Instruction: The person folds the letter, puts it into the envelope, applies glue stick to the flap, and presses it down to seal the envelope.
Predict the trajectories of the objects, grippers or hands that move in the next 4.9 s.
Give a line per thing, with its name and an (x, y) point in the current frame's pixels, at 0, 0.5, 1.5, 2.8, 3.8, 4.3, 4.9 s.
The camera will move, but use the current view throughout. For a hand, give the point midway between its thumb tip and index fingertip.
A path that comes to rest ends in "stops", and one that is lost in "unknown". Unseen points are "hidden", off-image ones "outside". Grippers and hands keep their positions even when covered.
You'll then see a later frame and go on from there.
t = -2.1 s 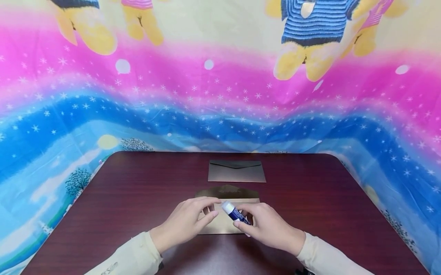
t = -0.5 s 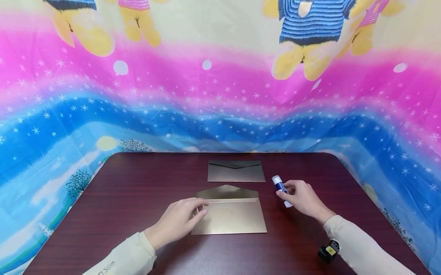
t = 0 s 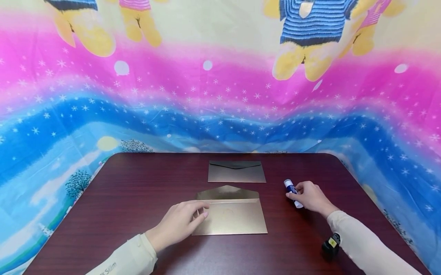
left hand: (210, 212) (209, 213) (210, 214) (207, 196) (211, 201) (211, 205) (213, 209)
right hand: (294, 195) (295, 195) (296, 191) (261, 193) (248, 201) (248, 205) (243, 213)

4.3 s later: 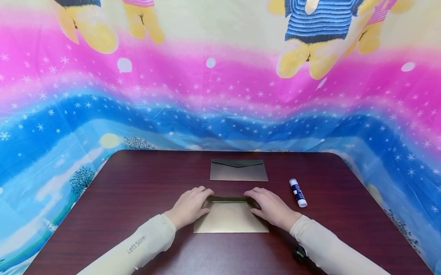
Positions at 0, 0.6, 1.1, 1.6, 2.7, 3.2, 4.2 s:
left hand: (213, 204) (215, 208) (217, 209) (237, 216) (232, 219) (223, 218) unknown
right hand: (250, 204) (245, 212) (239, 216) (239, 215) (240, 216) (239, 216) (231, 216)

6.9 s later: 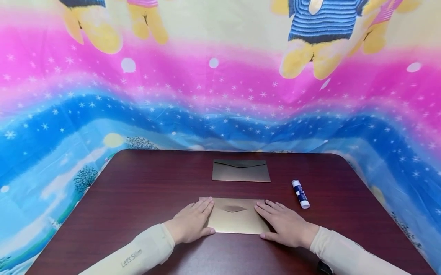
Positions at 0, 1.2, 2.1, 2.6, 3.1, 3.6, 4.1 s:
gold envelope: (233, 215) (232, 215) (207, 205) (194, 200) (181, 194) (177, 185) (182, 174)
left hand: (216, 218) (217, 234) (193, 223) (180, 217) (167, 210) (166, 202) (172, 191)
right hand: (259, 222) (259, 237) (232, 224) (218, 219) (205, 215) (198, 203) (200, 192)

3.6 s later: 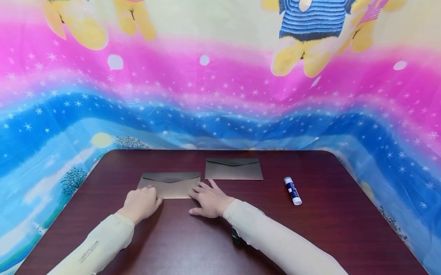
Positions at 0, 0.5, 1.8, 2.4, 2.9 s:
gold envelope: (169, 185) (174, 174) (178, 169) stops
left hand: (157, 203) (164, 191) (168, 182) (167, 182) unknown
right hand: (190, 203) (192, 192) (193, 185) (196, 183) unknown

